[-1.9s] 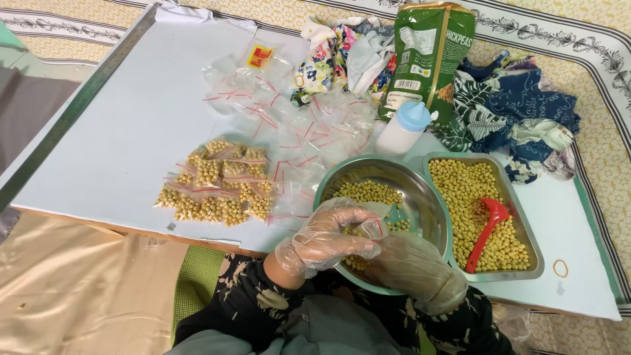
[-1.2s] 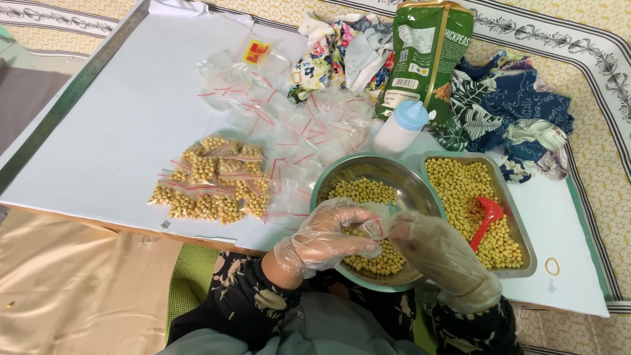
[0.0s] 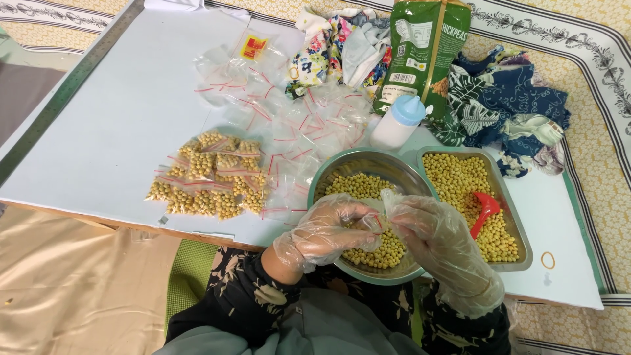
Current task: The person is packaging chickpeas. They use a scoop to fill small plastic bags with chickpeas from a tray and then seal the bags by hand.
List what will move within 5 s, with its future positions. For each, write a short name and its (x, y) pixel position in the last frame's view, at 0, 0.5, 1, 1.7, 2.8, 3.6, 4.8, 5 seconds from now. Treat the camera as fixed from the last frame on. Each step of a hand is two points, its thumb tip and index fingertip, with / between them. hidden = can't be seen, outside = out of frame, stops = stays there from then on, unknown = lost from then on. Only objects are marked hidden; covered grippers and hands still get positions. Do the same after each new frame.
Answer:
small zip bag of chickpeas: (372, 226) (367, 220) (367, 223) (371, 228) (377, 224) (370, 229) (353, 228) (356, 233)
left hand: (371, 241)/(371, 223) (370, 235)/(371, 211) (367, 236)/(366, 214) (368, 238)/(370, 215) (367, 235)/(375, 218) (372, 256)/(377, 229) (351, 246)/(350, 224) (355, 250)/(358, 227)
right hand: (397, 226)/(394, 221) (364, 264)/(377, 239) (372, 250)/(380, 239) (390, 226)/(390, 223) (382, 239)/(387, 230) (390, 234)/(391, 222) (374, 233)/(376, 223) (380, 237)/(386, 223)

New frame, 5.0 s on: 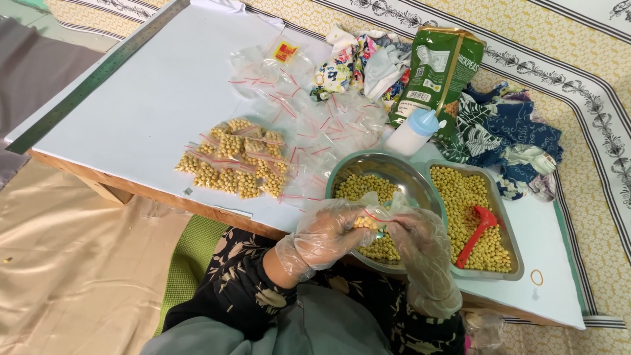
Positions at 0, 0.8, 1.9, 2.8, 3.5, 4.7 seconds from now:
small zip bag of chickpeas: (370, 220) (366, 226) (374, 229) (387, 206) (382, 213) (380, 228)
left hand: (369, 234)/(373, 214) (374, 236)/(376, 220) (387, 242)/(381, 231) (398, 217)/(392, 199) (400, 221)/(396, 201) (380, 232)/(379, 226)
right hand: (390, 226)/(397, 215) (390, 227)/(394, 216) (381, 241)/(387, 246) (396, 203)/(392, 195) (390, 218)/(393, 203) (392, 225)/(395, 228)

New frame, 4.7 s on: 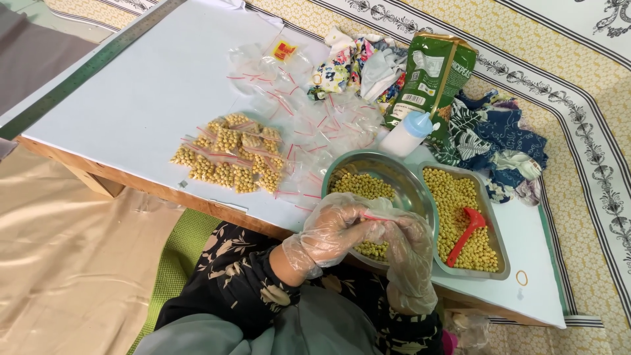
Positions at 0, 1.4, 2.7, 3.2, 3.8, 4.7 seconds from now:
small zip bag of chickpeas: (375, 226) (368, 238) (370, 238) (370, 238) (371, 238) (374, 243)
right hand: (385, 224)/(388, 228) (381, 228)/(382, 233) (383, 234)/(393, 240) (384, 232)/(393, 237) (381, 233)/(388, 239) (385, 235)/(394, 242)

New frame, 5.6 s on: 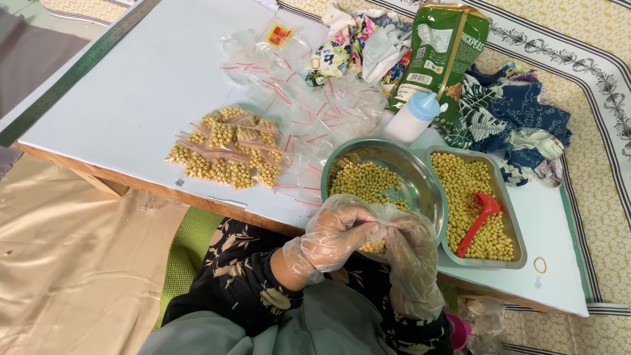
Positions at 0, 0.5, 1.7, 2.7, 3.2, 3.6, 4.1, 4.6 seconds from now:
small zip bag of chickpeas: (374, 237) (374, 239) (370, 236) (384, 241) (286, 249) (236, 203) (235, 172) (235, 171)
left hand: (377, 220)/(376, 215) (375, 218)/(376, 216) (368, 219)/(362, 221) (369, 256)/(373, 246) (276, 263)/(275, 248) (221, 218)/(210, 196) (231, 204)/(220, 180) (244, 214)/(235, 190)
right hand: (390, 226)/(391, 231) (388, 227)/(391, 229) (391, 238)/(384, 228) (386, 243)/(381, 242) (305, 255)/(303, 243) (259, 206)/(253, 197) (251, 186)/(247, 168) (257, 212)/(252, 195)

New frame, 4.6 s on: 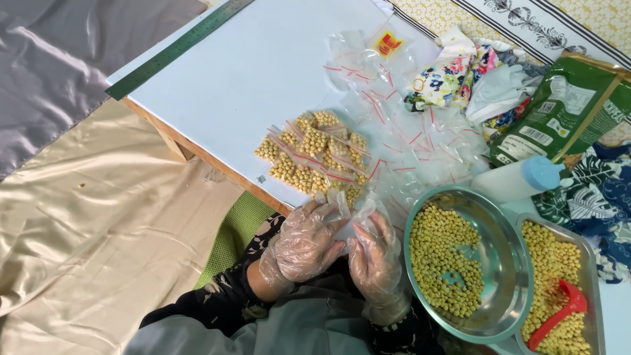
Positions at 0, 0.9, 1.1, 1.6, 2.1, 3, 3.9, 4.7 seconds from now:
small zip bag of chickpeas: (342, 193) (326, 196) stops
left hand: (345, 243)/(345, 218) (379, 247)/(389, 232) (387, 240)/(402, 216) (388, 227)/(390, 227) (386, 221)/(388, 218) (373, 215)/(382, 209) (394, 230)/(405, 168) (398, 230)/(409, 161)
right hand: (352, 240)/(355, 224) (513, 322)/(497, 314) (510, 347)/(524, 331) (505, 340)/(511, 328) (505, 330)/(507, 321) (498, 329)/(498, 321) (454, 246)/(456, 228) (391, 182)/(397, 163)

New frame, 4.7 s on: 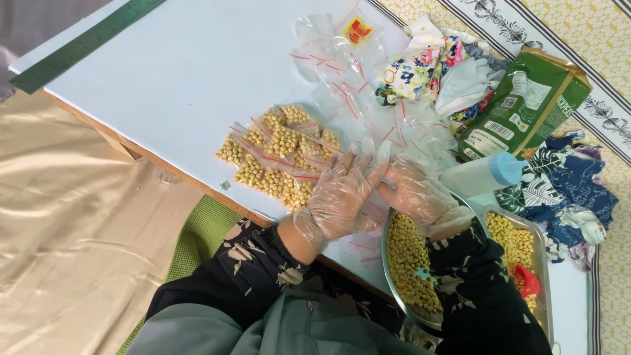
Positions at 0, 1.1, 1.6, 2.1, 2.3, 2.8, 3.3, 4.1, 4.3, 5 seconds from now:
empty clear zip bag: (380, 184) (500, 251) (515, 221) (499, 230) (497, 232) (488, 229) (490, 229) (493, 230) (498, 231) (490, 230)
left hand: (374, 231)/(386, 161) (485, 289)/(527, 224) (514, 251)/(539, 211) (481, 236)/(515, 210) (477, 239)/(514, 214) (474, 238)/(507, 214) (481, 243)/(515, 213) (483, 242)/(515, 216) (479, 243)/(517, 214) (480, 241)/(513, 219)
right hand: (366, 181)/(373, 161) (521, 239)/(508, 246) (528, 230)/(522, 212) (508, 257)/(522, 244) (506, 254)/(518, 241) (471, 253)/(491, 239) (481, 249)/(488, 239) (475, 248)/(488, 238) (504, 243)/(520, 239) (498, 248)/(508, 238)

